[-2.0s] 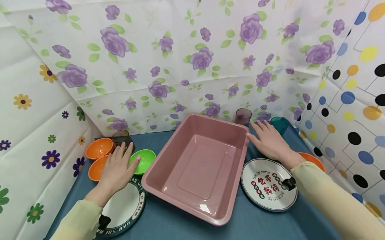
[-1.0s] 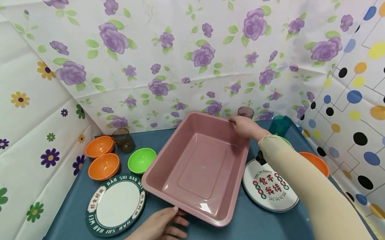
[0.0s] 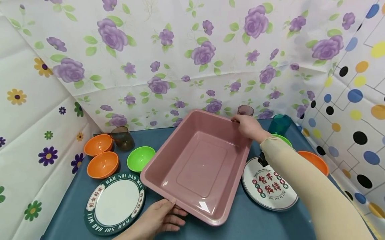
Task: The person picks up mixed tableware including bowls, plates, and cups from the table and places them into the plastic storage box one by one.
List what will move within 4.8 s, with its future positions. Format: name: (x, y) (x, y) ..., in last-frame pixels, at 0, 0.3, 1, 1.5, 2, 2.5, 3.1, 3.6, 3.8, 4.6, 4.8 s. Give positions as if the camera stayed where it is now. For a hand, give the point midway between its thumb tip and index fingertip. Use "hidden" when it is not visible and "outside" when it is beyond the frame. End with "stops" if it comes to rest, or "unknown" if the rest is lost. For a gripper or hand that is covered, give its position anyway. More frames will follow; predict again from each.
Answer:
pink plastic storage box: (200, 164) (200, 163) (201, 160) (200, 158) (201, 155) (200, 154) (200, 150) (200, 148) (199, 147) stops
left hand: (178, 200) (176, 197) (167, 182) (162, 174) (159, 168) (159, 164) (156, 154) (155, 149) (154, 148) (151, 145) (151, 144)
right hand: (233, 121) (235, 122) (240, 126) (243, 129) (242, 127) (241, 128) (240, 129) (240, 131) stops

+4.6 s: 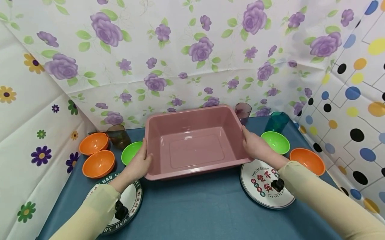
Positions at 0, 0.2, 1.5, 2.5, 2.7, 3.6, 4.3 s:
left hand: (148, 143) (148, 143) (147, 138) (145, 135) (149, 139) (180, 170) (138, 169)
right hand: (238, 131) (238, 131) (236, 130) (235, 129) (232, 132) (209, 161) (187, 166)

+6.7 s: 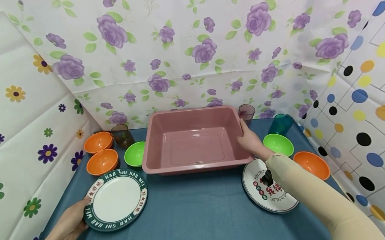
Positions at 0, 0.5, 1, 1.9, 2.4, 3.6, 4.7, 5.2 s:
white plate with green lettered rim: (116, 200) (115, 202) (111, 206) (148, 159) (181, 141) (198, 136) stops
left hand: (89, 198) (86, 198) (83, 200) (122, 148) (156, 132) (174, 129) stops
right hand: (237, 127) (236, 126) (236, 126) (236, 126) (236, 126) (235, 115) (220, 125) (220, 125)

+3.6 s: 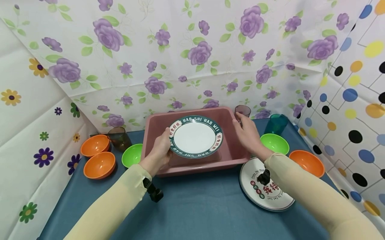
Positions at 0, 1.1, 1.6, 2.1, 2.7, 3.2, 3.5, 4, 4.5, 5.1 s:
white plate with green lettered rim: (195, 137) (197, 137) (197, 138) (202, 137) (201, 140) (193, 139) (187, 140) (179, 144) (177, 144) (179, 146)
left hand: (171, 131) (173, 131) (173, 130) (157, 133) (148, 134) (147, 136) (147, 136) stops
right hand: (231, 116) (216, 126) (216, 126) (222, 125) (219, 126) (209, 123) (200, 123) (188, 125) (185, 129) (183, 126)

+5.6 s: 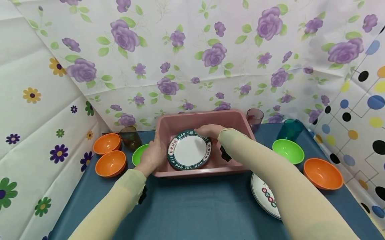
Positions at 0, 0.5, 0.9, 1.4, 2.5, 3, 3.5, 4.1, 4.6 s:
right hand: (195, 130) (195, 132) (195, 133) (199, 128) (242, 149) (272, 160) (299, 176) (317, 194) (311, 199)

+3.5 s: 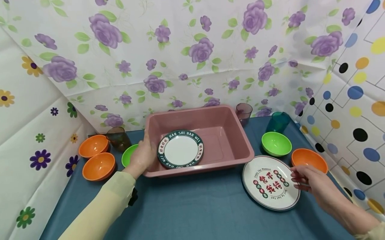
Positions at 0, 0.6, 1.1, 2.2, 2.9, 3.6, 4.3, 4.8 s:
white plate with red characters: (271, 183) (271, 183) (271, 183) (275, 183) (272, 182) (274, 184) (288, 183) (292, 171)
right hand: (287, 168) (304, 183) (298, 188) (297, 180) (295, 173) (298, 176) (315, 173) (314, 158)

